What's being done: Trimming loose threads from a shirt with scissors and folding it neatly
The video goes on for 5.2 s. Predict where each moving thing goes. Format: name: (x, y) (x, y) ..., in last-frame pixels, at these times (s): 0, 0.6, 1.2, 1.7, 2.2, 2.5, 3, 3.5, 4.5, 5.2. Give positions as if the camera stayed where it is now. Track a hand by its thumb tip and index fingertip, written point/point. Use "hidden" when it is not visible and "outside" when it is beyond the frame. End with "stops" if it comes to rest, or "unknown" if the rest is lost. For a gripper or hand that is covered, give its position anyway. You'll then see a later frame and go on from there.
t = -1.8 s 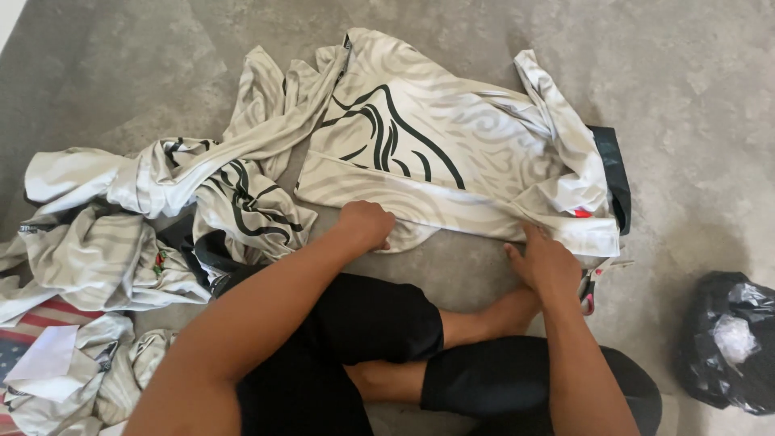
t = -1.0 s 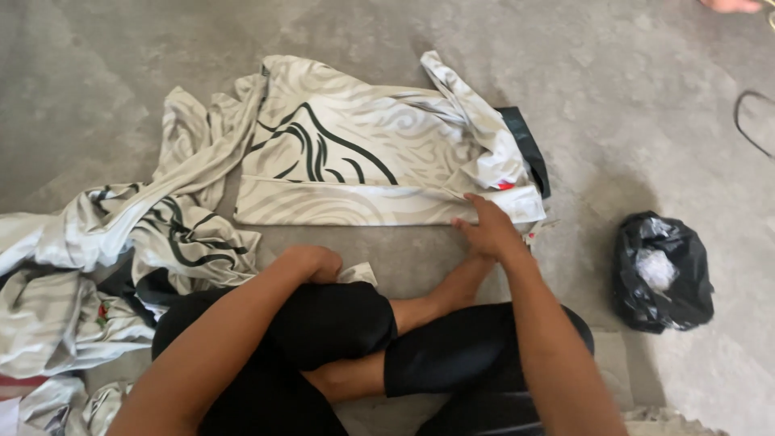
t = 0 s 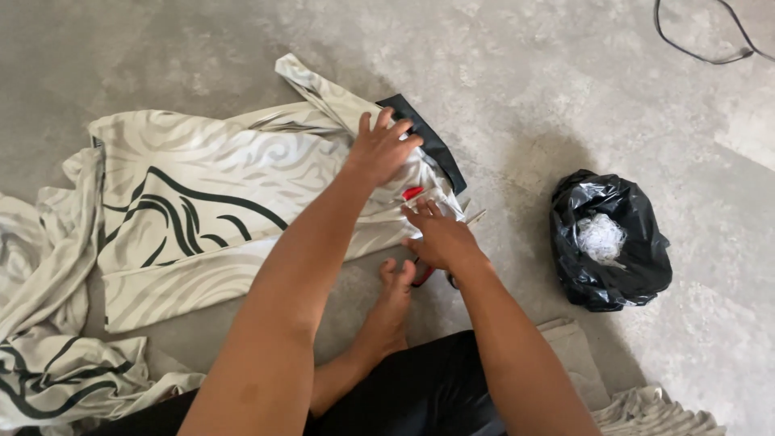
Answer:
white patterned long-sleeve shirt with dark collar: (272, 200) (287, 206) (269, 206) (260, 204) (253, 202) (247, 207) (252, 201) (253, 202) (257, 199) (259, 197)
left hand: (404, 160)/(416, 143) (308, 199)/(304, 188) (209, 257)/(204, 234) (172, 361)/(160, 344) (175, 334)/(168, 324) (118, 299)/(108, 287) (127, 312)/(113, 293) (132, 319)/(108, 302) (125, 312)/(97, 291) (123, 315)/(96, 297)
right hand: (405, 242)/(403, 209) (403, 243)/(401, 211) (416, 261)/(404, 219) (412, 258)/(402, 223) (418, 221)/(408, 204) (420, 225)/(420, 215) (431, 235)/(427, 235) (429, 241)/(426, 238) (438, 219)/(443, 213) (430, 211)/(436, 207)

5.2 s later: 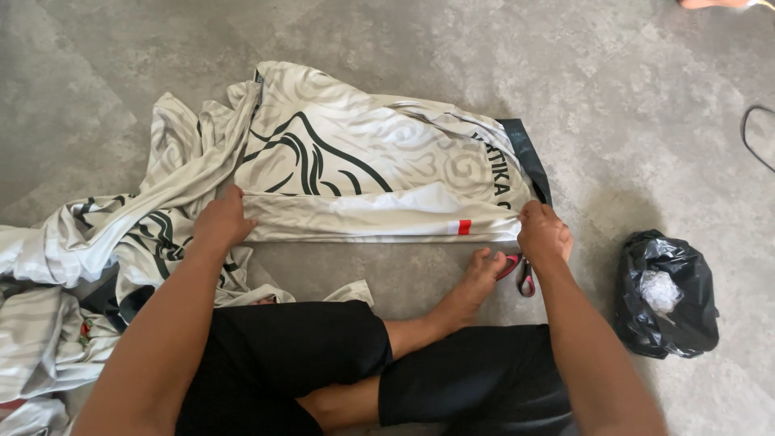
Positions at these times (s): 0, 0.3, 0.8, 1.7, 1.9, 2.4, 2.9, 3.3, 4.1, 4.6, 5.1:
white patterned long-sleeve shirt with dark collar: (387, 163) (386, 163) (385, 166) (388, 166) (387, 166) (389, 182) (386, 199) (378, 192) (376, 189) (379, 183) (380, 182)
left hand: (256, 223)/(239, 201) (270, 223)/(250, 220) (269, 236)/(250, 236) (246, 224)/(229, 223) (247, 225)/(232, 223) (244, 237)/(226, 235) (249, 257)/(221, 255) (266, 191)/(248, 182) (271, 89)/(270, 93) (267, 96)/(263, 84) (248, 92)/(246, 96)
right hand: (522, 220)/(527, 219) (499, 228)/(503, 228) (504, 234)/(514, 233) (529, 227)/(555, 210) (530, 230)/(556, 212) (536, 241)/(559, 225) (540, 270)/(563, 252) (514, 214)/(521, 193) (462, 114)/(460, 109) (516, 108)/(514, 102) (531, 107)/(522, 103)

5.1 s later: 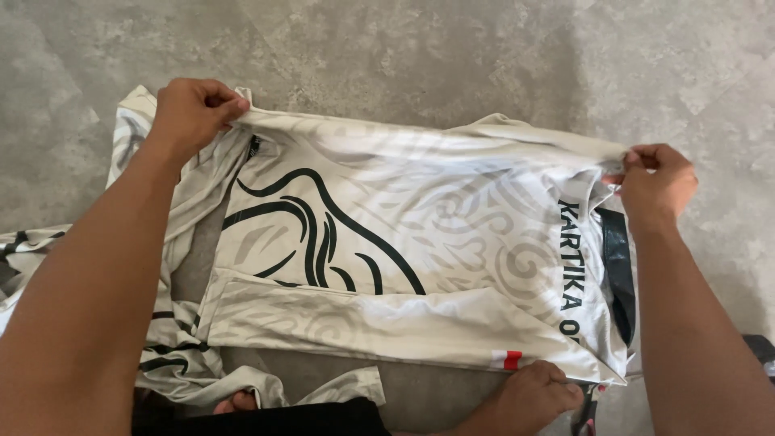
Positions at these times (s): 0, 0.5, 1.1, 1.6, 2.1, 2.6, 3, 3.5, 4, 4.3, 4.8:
white patterned long-sleeve shirt with dark collar: (414, 242) (410, 258) (407, 258) (411, 267) (413, 267) (411, 261) (415, 264) (414, 272) (418, 276) (417, 276) (418, 269)
left hand: (247, 104)/(244, 108) (252, 182)/(246, 173) (263, 186)/(259, 175) (256, 186)/(255, 182) (262, 194)/(260, 183) (260, 202)/(254, 177) (256, 200)/(253, 180) (238, 205)/(237, 192) (240, 209)/(227, 181) (250, 199)/(250, 181) (255, 159)/(247, 142)
right hand: (636, 163)/(625, 158) (591, 207)/(589, 175) (569, 175)/(569, 167) (511, 241)/(511, 212) (519, 199)/(517, 192) (559, 274)/(577, 247) (587, 235)/(581, 251) (585, 261)/(584, 256) (596, 268)/(598, 250) (609, 298)/(598, 247) (630, 210)/(635, 199)

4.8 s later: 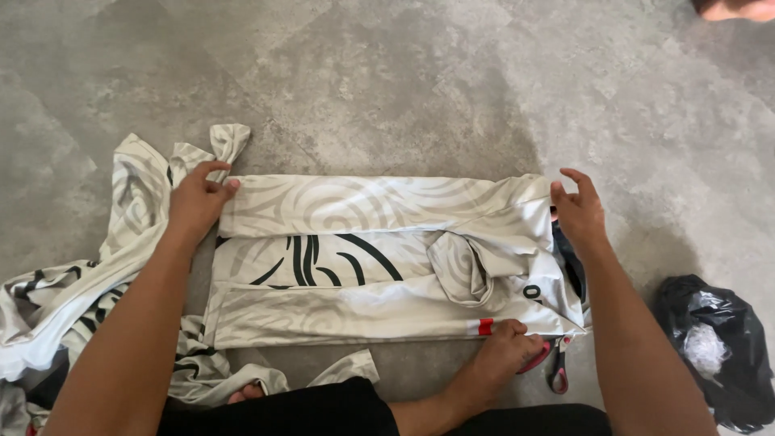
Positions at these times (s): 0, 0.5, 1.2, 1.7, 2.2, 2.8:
left hand: (236, 183)/(228, 169) (232, 177)/(230, 169) (224, 173)/(216, 168) (229, 172)/(223, 169) (234, 167)/(229, 164) (232, 174)/(228, 163)
right hand: (555, 183)/(560, 174) (554, 181)/(547, 178) (559, 181)/(559, 176) (534, 175)/(531, 168) (543, 173)/(539, 166) (564, 193)/(555, 162)

